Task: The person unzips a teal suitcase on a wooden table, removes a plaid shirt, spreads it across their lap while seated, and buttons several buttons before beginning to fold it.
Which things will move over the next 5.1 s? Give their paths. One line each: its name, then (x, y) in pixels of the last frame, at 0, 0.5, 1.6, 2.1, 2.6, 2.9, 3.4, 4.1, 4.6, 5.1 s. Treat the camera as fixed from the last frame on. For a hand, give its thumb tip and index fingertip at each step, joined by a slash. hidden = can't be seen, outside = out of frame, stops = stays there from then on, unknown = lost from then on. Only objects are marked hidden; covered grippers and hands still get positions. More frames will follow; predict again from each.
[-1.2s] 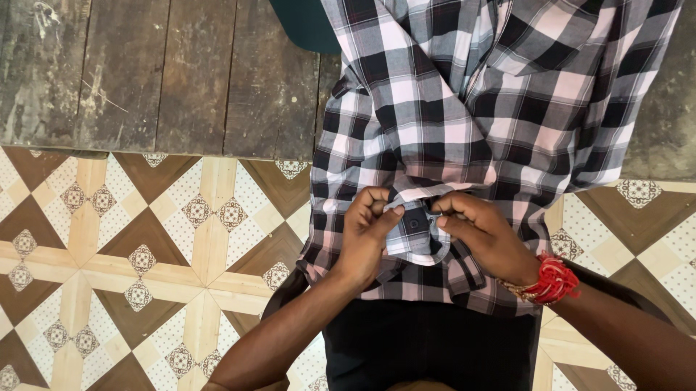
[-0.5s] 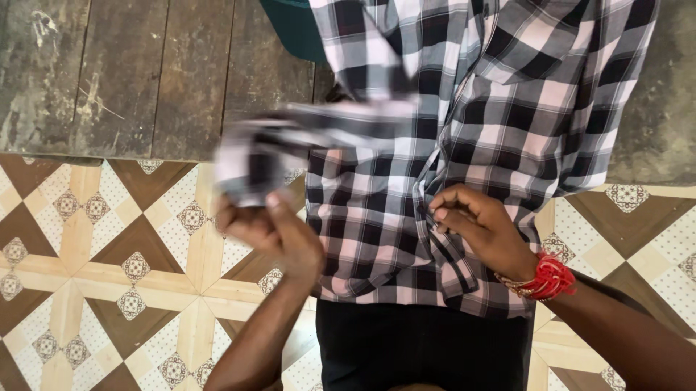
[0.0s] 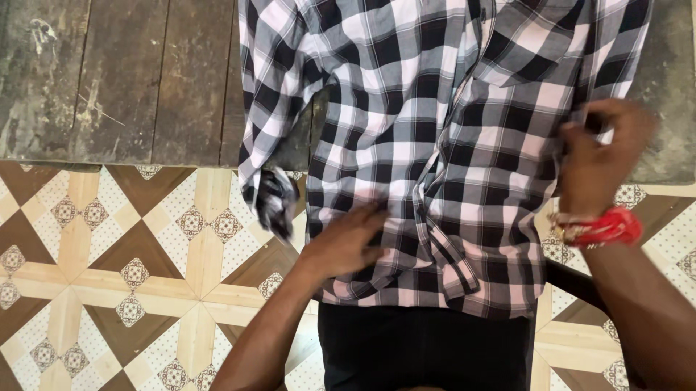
black and pink plaid shirt: (435, 130) (440, 138) (415, 140) (409, 143) stops
left hand: (388, 249)/(387, 206) (397, 246)/(394, 207) (412, 199)/(407, 192) (435, 204)/(415, 171) (438, 229)/(431, 168) (452, 223)/(422, 169) (441, 208)/(435, 203) (438, 207)/(434, 210) (446, 215)/(441, 212) (438, 211)/(440, 214)
right hand: (562, 138)/(579, 121) (592, 119)/(593, 118) (527, 177)/(492, 162) (475, 194)/(483, 161) (449, 227)/(455, 201) (455, 221)/(467, 215) (449, 227)/(465, 201) (453, 221)/(458, 210) stops

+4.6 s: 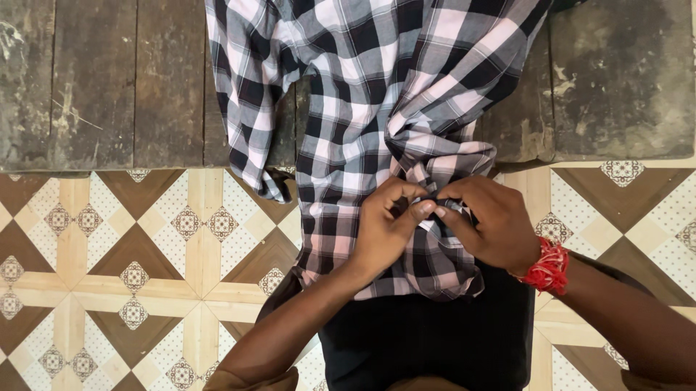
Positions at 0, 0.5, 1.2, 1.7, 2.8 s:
black and pink plaid shirt: (388, 130) (388, 130) (390, 127) (388, 122) (399, 114)
left hand: (432, 204)/(427, 200) (426, 200)/(428, 202) (432, 206)/(436, 205) (454, 248)/(460, 240) (434, 258)/(431, 222)
right hand: (440, 210)/(445, 195) (438, 209)/(441, 193) (447, 217)/(436, 163) (472, 168)/(481, 146) (505, 147)/(524, 117)

